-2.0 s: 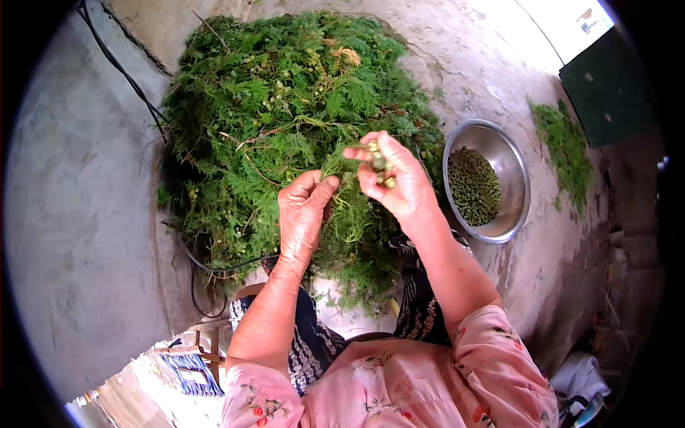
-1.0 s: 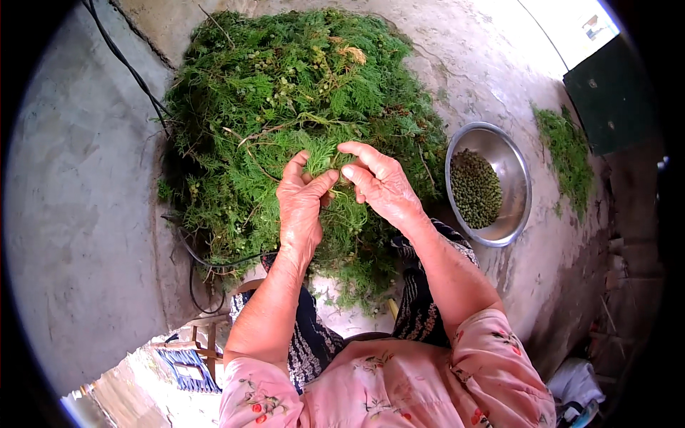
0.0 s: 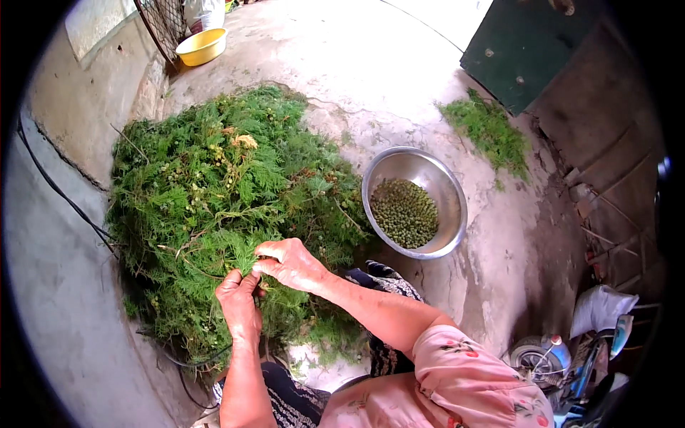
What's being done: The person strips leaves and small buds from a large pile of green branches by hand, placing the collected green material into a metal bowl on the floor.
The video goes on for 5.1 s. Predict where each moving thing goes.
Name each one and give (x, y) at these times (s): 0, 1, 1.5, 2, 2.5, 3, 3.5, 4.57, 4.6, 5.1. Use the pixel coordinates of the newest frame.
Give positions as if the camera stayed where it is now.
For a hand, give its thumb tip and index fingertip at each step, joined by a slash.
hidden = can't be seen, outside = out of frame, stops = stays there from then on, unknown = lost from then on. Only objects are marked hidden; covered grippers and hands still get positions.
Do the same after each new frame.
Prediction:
small leafy cypress sprig: (248, 262) (250, 264) (249, 263) (259, 254) (242, 268) (243, 273) (264, 282) (307, 253) (307, 254) (346, 251)
forked cypress branch with green cones: hidden hidden hidden hidden hidden (301, 320) (301, 320) (314, 305) (313, 305) (330, 289)
left hand: (255, 271)/(254, 278) (246, 273)/(242, 269) (238, 271)/(234, 269) (246, 267)/(244, 263) (231, 278)/(230, 275) (232, 286)/(233, 284) (252, 291)/(253, 287) (297, 265)/(291, 263) (298, 264)/(291, 262) (339, 273)/(333, 267)
right hand: (258, 265)/(258, 253) (398, 188)/(394, 191) (433, 198)/(435, 200) (454, 205)/(443, 211) (395, 242)/(396, 227) (305, 361)/(305, 344) (305, 355)/(304, 326) (302, 347)/(295, 336) (303, 343)/(297, 332) (310, 313)/(314, 299)

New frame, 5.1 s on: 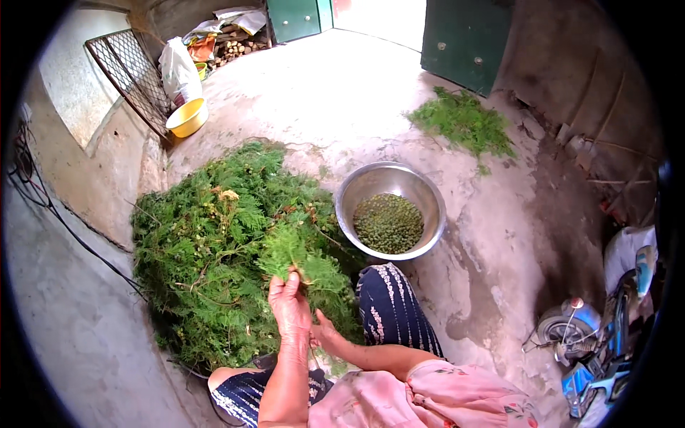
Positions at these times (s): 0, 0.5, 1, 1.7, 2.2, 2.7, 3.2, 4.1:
forked cypress branch with green cones: (323, 302) (326, 297) (321, 283) (292, 305) (296, 306) (294, 312) (290, 312) (284, 315)
left hand: (293, 274)/(288, 270) (318, 350)/(306, 342) (297, 338)/(294, 331) (295, 332)/(288, 324) (291, 331)/(285, 326) (300, 328)/(300, 331) (301, 332)/(300, 329) (301, 332)/(299, 337)
right hand: (305, 324)/(312, 314) (313, 314)/(315, 313) (315, 313)/(315, 312) (303, 339)/(297, 332) (305, 341)/(301, 333) (309, 346)/(304, 346) (310, 344)/(314, 338) (306, 327)/(306, 335)

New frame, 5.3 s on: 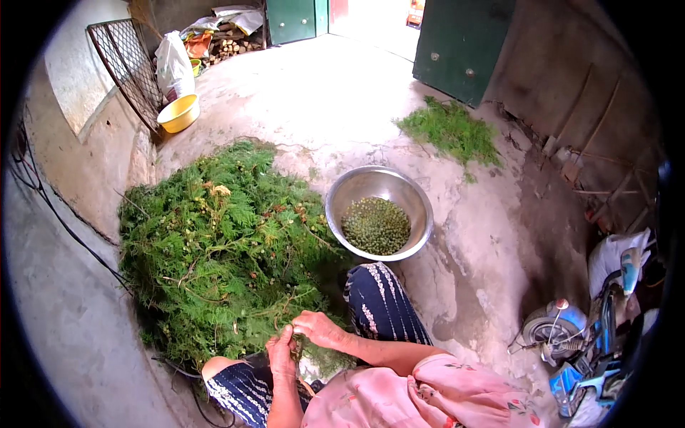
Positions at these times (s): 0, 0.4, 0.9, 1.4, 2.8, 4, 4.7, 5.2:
forked cypress branch with green cones: (276, 315) (276, 315) (270, 319) (272, 317) (272, 310) (273, 297) (288, 301) (289, 309)
left hand: (289, 327)/(288, 332) (287, 327)/(288, 334) (289, 330)/(294, 332) (293, 332)/(291, 331) (302, 324)/(300, 326) (274, 332)/(220, 347) (291, 326)/(288, 315) (288, 327)/(284, 328)
right hand: (295, 328)/(294, 324) (295, 328)/(293, 321) (296, 329)/(294, 330) (297, 327)/(297, 329) (303, 329)/(302, 330) (300, 309)/(299, 311) (296, 333)/(298, 339) (298, 340)/(301, 344)

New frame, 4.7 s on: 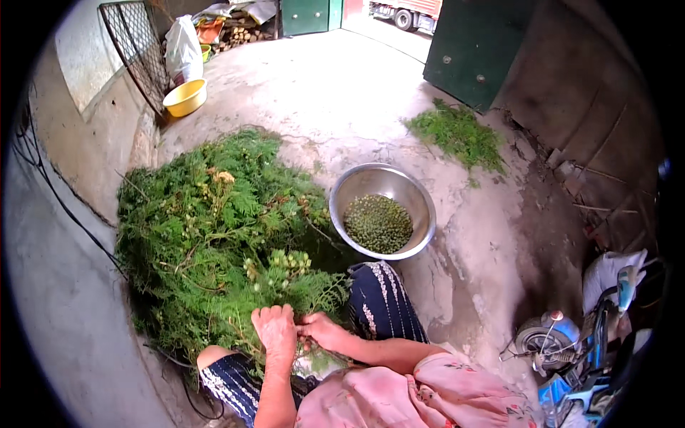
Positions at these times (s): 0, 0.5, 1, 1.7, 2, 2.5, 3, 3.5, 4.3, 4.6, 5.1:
forked cypress branch with green cones: (289, 294) (289, 302) (294, 304) (306, 309) (307, 326) (307, 326) (307, 326) (307, 326) (307, 326) (306, 328) (289, 295)
small feathery cypress tuft: hidden hidden hidden hidden hidden (277, 301) (272, 301) (265, 304) (267, 308) (269, 307) (247, 304)
left hand: (289, 319)/(286, 309) (286, 320)/(281, 321) (296, 328)/(292, 327) (292, 320)/(292, 320) (289, 319)/(289, 318) (295, 320)/(294, 319) (271, 317)/(272, 316) (297, 318)/(277, 296) (258, 315)/(262, 315) (253, 317)/(258, 317) (248, 323)/(250, 329)
right hand: (294, 327)/(295, 334) (294, 334)/(297, 338) (297, 335)/(300, 339) (304, 333)/(311, 334) (300, 320)/(308, 319) (295, 315)/(298, 313) (314, 297)/(310, 295) (309, 293)/(304, 292) (325, 301)/(327, 303) (318, 335)/(327, 341) (313, 319)/(320, 325)

